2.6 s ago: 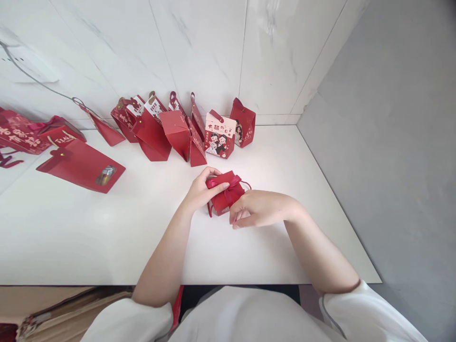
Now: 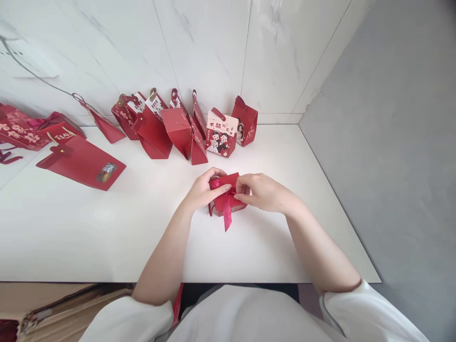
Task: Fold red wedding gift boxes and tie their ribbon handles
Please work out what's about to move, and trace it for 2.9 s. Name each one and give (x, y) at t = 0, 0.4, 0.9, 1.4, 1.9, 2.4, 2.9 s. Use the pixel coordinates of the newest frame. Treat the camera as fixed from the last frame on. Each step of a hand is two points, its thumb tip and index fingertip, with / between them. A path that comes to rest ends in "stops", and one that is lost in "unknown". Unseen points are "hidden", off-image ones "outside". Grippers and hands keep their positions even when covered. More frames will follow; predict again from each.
left hand: (231, 185)/(227, 178) (230, 185)/(226, 179) (233, 188)/(228, 180) (236, 193)/(230, 179) (236, 202)/(233, 173) (237, 202)/(234, 174) (236, 204)/(236, 179)
right hand: (239, 196)/(242, 196) (244, 187)/(236, 195) (239, 205)/(231, 212) unknown

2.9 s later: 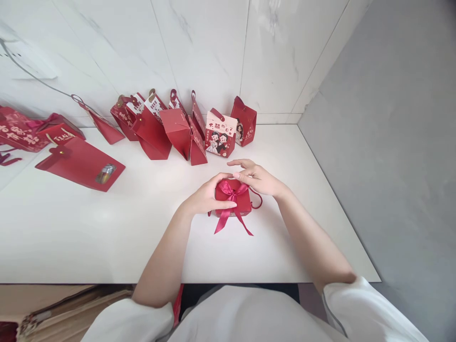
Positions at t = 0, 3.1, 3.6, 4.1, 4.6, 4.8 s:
red gift box with ribbon bow, cord handles and gold emblem: (233, 198) (233, 171) (232, 167) (233, 158) stops
left hand: (236, 204)/(236, 179) (227, 176)/(223, 162) unknown

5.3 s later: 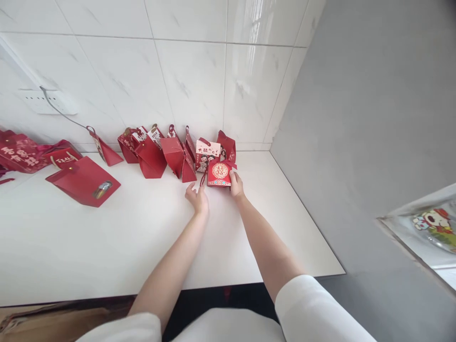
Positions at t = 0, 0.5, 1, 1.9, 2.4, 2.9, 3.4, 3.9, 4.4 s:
red gift box with ribbon bow, cord handles and gold emblem: (220, 173) (220, 173) (219, 174) (218, 175) (217, 175) (218, 177) (216, 177) (218, 180) (215, 182)
right hand: (231, 170)/(227, 172) (230, 170)/(227, 173) (231, 170)/(227, 173) (228, 172)/(227, 173) (229, 176)/(229, 168) (227, 177)/(226, 167) (223, 180)/(227, 169) (228, 179)/(230, 169) (225, 180)/(229, 167)

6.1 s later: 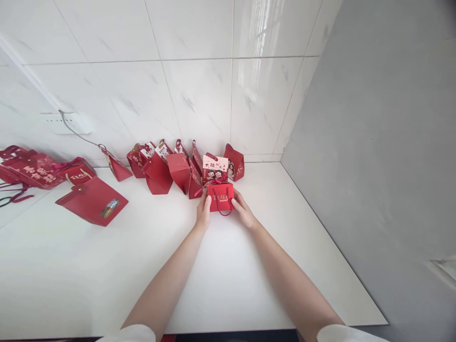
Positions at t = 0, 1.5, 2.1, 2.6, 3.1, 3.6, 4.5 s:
right hand: (233, 199)/(230, 186) (231, 197)/(232, 203) (254, 186)/(249, 200) (250, 188)/(249, 207) (254, 186)/(252, 201) unknown

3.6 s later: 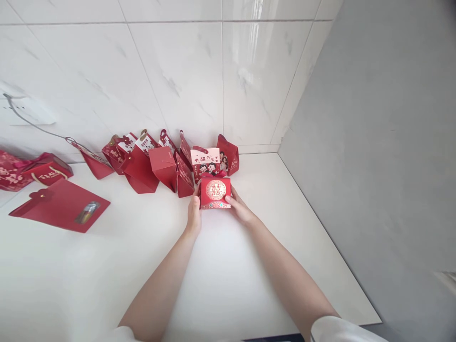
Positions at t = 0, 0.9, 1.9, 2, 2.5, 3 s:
red gift box with ribbon bow, cord handles and gold emblem: (216, 195) (219, 191) (211, 188) (209, 191) (214, 207) (217, 205)

